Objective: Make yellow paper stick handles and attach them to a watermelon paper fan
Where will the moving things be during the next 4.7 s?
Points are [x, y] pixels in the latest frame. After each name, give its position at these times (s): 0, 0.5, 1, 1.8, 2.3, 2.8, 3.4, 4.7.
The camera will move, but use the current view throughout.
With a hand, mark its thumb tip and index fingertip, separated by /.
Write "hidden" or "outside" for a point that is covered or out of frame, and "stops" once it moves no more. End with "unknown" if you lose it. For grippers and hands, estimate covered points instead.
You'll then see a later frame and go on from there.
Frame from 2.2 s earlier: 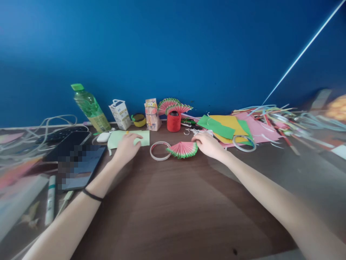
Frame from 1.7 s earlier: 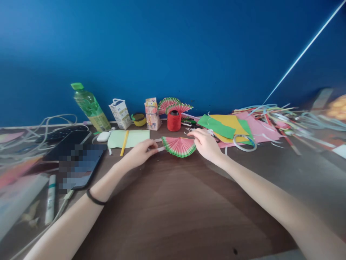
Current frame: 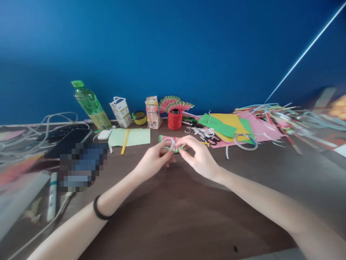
left hand: [175, 151]/[176, 149] [178, 156]/[178, 155] [177, 153]/[175, 158] [173, 157]/[172, 154] [175, 147]/[173, 148] [176, 154]/[173, 147] [171, 146]/[168, 141] [176, 156]/[178, 144]
right hand: [182, 149]/[176, 148] [178, 150]/[180, 149] [178, 152]/[180, 156] [179, 155]/[178, 162] [182, 151]/[175, 146] [179, 154]/[176, 156] [177, 161]/[173, 164] [181, 161]/[175, 164]

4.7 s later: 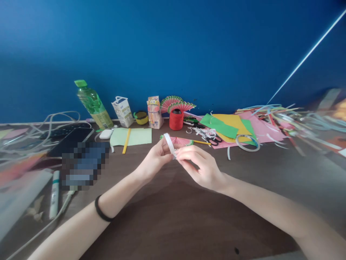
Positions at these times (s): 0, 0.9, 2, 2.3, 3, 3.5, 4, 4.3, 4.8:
thin roll of double-sided tape: [169, 146] [171, 146] [178, 156] [180, 156] [176, 155] [175, 157] [178, 156] [179, 159] [147, 138]
short white piece of tape: hidden hidden [189, 140] [188, 143] [184, 145] [182, 147] [182, 148] [180, 148] [191, 130]
left hand: [177, 156]/[180, 144] [177, 156]/[181, 139] [180, 162]/[187, 160] [178, 159]/[187, 163] [175, 154]/[183, 158] [174, 152]/[180, 161] [174, 152]/[181, 159] [171, 151]/[178, 156] [156, 140]/[157, 142]
right hand: [183, 161]/[177, 164] [187, 158]/[183, 161] [194, 139]/[193, 141] [194, 136]/[194, 138] [193, 136]/[194, 137] [192, 137]/[194, 140] [193, 138]/[194, 142] [196, 135]/[198, 142] [193, 135]/[193, 128]

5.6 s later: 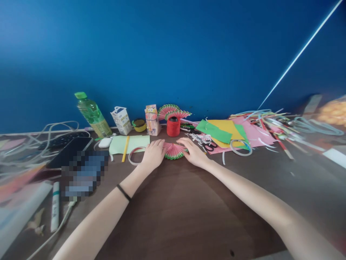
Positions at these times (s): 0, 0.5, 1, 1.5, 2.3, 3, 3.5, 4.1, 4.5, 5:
watermelon paper fan with yellow handle: [174, 151] [176, 161] [174, 160] [164, 130] [172, 135] [167, 132] [165, 132] [166, 134] stops
short white piece of tape: [187, 136] [186, 134] [184, 124] [178, 128] [181, 135] [178, 136] [172, 139] stops
left hand: [165, 148]/[165, 142] [166, 153]/[168, 152] [174, 161]/[170, 160] [162, 135]/[161, 135] [173, 140]/[177, 127] [171, 137]/[168, 127] [169, 137]/[168, 131] [169, 139]/[171, 133] stops
right hand: [185, 151]/[175, 143] [191, 142]/[182, 136] [187, 123]/[188, 121] [176, 121]/[179, 119] [176, 125]/[179, 126] [175, 127]/[176, 127] [168, 135]/[165, 126] [168, 131]/[175, 127] stops

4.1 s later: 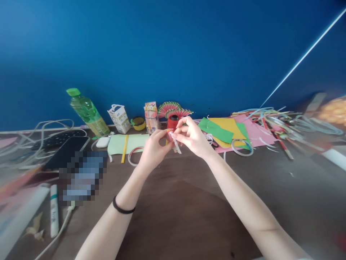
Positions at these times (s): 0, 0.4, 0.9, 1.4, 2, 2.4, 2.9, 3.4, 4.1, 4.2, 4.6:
watermelon paper fan with yellow handle: [171, 139] [171, 139] [172, 139] [173, 139] [172, 139] [173, 140] [172, 140] [174, 141] [176, 144] stops
left hand: [172, 141]/[174, 136] [172, 141]/[173, 138] [173, 142]/[175, 138] [173, 143]/[175, 139] [172, 143]/[174, 138] [171, 142]/[174, 133] [170, 142]/[174, 138] [173, 144]/[174, 144] [181, 151]/[182, 136] [182, 152]/[181, 134] [185, 154]/[182, 135]

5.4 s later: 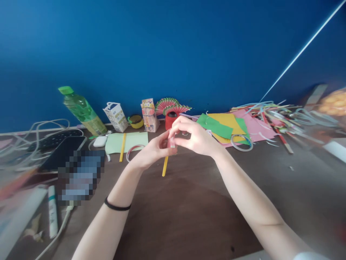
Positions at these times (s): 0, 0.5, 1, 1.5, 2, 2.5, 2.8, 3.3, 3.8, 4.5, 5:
watermelon paper fan with yellow handle: [172, 143] [174, 142] [173, 138] [174, 138] [173, 139] [170, 135] [169, 134] [166, 131] [168, 136] [172, 133] [175, 137]
short white piece of tape: [173, 142] [176, 136] [174, 136] [175, 137] [175, 137] [173, 131] [171, 130] [167, 127] [168, 132] [173, 131] [177, 135]
left hand: [178, 150]/[180, 136] [180, 154]/[184, 139] [179, 151]/[182, 132] [181, 152]/[184, 131] [182, 155]/[183, 129] [182, 151]/[180, 124] [180, 149]/[178, 124] [172, 138]/[176, 120] [163, 130]/[175, 131] [175, 142]/[175, 120] [181, 149]/[183, 132]
right hand: [174, 141]/[172, 141] [182, 120]/[182, 121] [180, 135]/[177, 137] [180, 139]/[175, 143] [181, 138]/[177, 143] [180, 138]/[175, 143] [180, 140]/[173, 144] [181, 141]/[167, 141] [181, 137]/[167, 134] [176, 130]/[168, 113] [180, 124]/[178, 126]

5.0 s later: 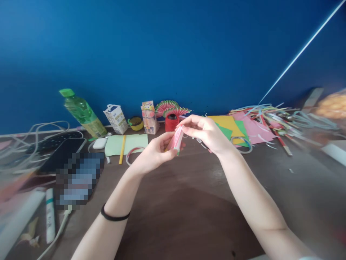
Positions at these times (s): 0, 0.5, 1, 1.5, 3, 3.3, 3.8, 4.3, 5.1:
watermelon paper fan with yellow handle: [176, 140] [174, 136] [176, 136] [176, 132] [170, 132] stops
short white piece of tape: [178, 138] [175, 134] [177, 134] [177, 129] [173, 131] stops
left hand: [182, 153]/[184, 135] [177, 146]/[180, 135] [178, 148]/[183, 135] [176, 143]/[182, 135] [179, 143]/[180, 140] [181, 143]/[180, 137] stops
right hand: [181, 128]/[179, 129] [181, 125]/[181, 122] [182, 123]/[183, 126] [173, 136]/[171, 114] [176, 138]/[172, 142] [177, 138]/[172, 143] [178, 139]/[172, 142] stops

